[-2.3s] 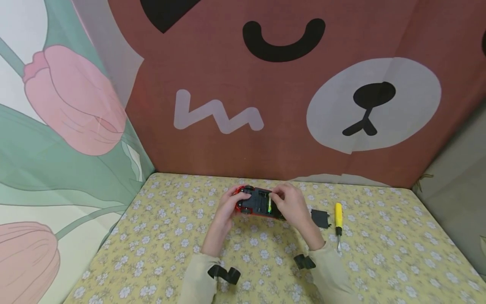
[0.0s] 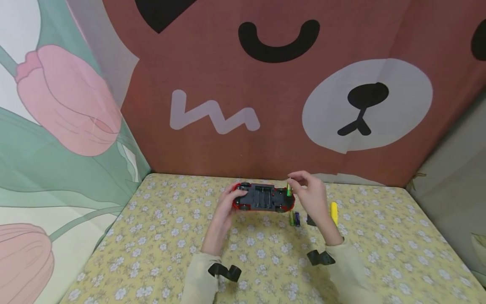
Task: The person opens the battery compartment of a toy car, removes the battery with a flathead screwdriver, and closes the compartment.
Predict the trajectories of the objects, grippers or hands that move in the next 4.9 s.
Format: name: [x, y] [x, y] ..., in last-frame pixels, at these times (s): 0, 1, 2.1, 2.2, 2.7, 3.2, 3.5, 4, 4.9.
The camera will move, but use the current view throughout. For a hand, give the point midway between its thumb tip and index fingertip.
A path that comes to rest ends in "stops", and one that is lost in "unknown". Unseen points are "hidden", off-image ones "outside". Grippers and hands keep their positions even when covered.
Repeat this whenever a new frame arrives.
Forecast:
green battery: [289, 190] [306, 196] [306, 212] [306, 213] [304, 219] stops
right hand: [291, 179] [309, 185] [308, 203] [308, 203] [305, 209] [304, 211] [303, 212] stops

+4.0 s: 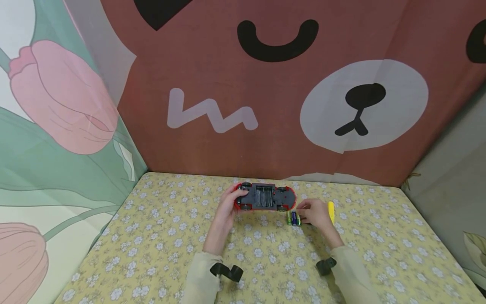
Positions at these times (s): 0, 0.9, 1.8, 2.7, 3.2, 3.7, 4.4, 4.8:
right hand: [299, 212] [298, 213] [305, 205] [315, 206] [313, 209] stops

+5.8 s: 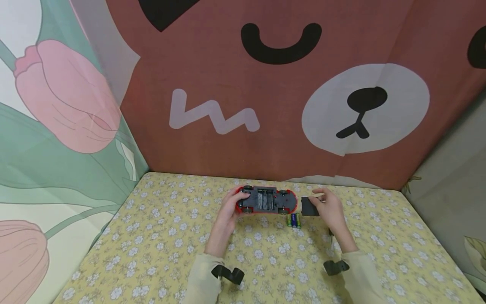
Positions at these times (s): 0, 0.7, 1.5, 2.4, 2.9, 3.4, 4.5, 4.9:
black battery cover: [311, 206] [308, 195] [301, 193] [287, 196] [278, 198] [271, 200] stops
right hand: [313, 196] [313, 187] [307, 185] [292, 185] [282, 188] [276, 191] [274, 193] [273, 194]

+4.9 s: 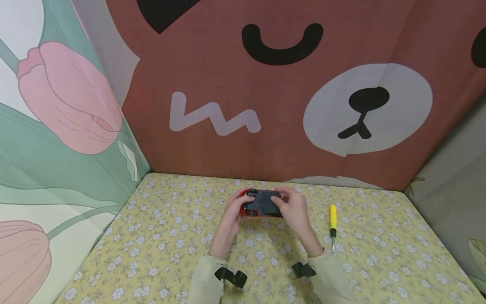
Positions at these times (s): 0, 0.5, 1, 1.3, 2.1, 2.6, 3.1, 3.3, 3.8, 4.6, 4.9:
right hand: [274, 195] [275, 195] [280, 190] [289, 188] [284, 195] [284, 196] [283, 196] [284, 196] [284, 197] [286, 195] [288, 195]

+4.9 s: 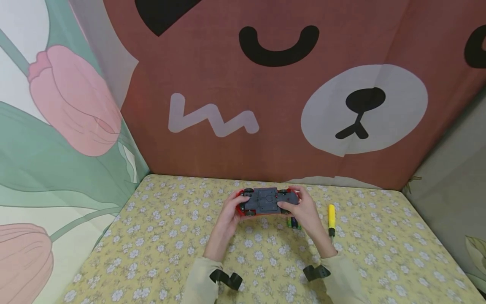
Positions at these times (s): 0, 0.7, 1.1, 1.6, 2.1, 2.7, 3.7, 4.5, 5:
red toy car: [267, 202] [269, 196] [272, 196] [272, 199] [269, 199] [269, 198] [262, 204] [261, 209] [259, 211]
left hand: [251, 193] [243, 186] [252, 187] [257, 189] [263, 192] [261, 191] [257, 196] [257, 202] [257, 204]
right hand: [286, 195] [290, 190] [296, 187] [293, 185] [283, 183] [279, 186] [274, 195] [271, 201] [270, 205]

